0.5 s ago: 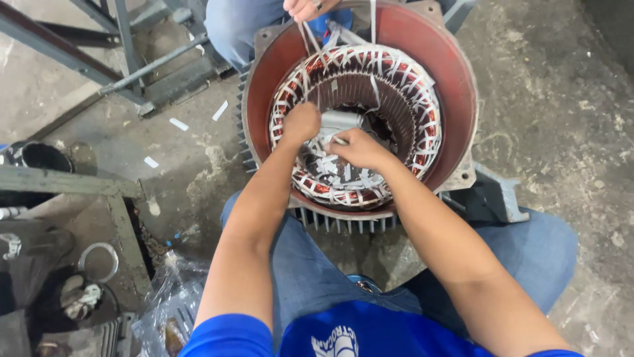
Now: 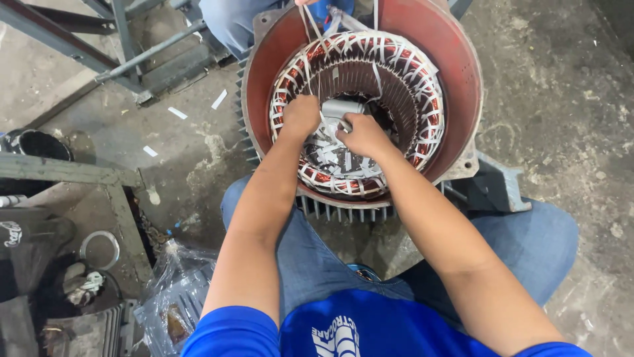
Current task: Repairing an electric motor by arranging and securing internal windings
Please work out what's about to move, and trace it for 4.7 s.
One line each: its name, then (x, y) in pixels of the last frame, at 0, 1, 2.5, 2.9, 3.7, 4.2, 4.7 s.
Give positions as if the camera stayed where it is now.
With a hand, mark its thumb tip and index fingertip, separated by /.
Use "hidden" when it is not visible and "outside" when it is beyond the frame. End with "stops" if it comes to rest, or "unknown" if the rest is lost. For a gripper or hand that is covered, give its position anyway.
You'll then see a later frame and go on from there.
white lacing tape: (317, 89) (318, 95) (328, 103) stops
left hand: (314, 109)/(313, 112) (312, 110)/(313, 113) (324, 134)/(321, 134) (327, 141)/(323, 142) (323, 143)/(321, 141) stops

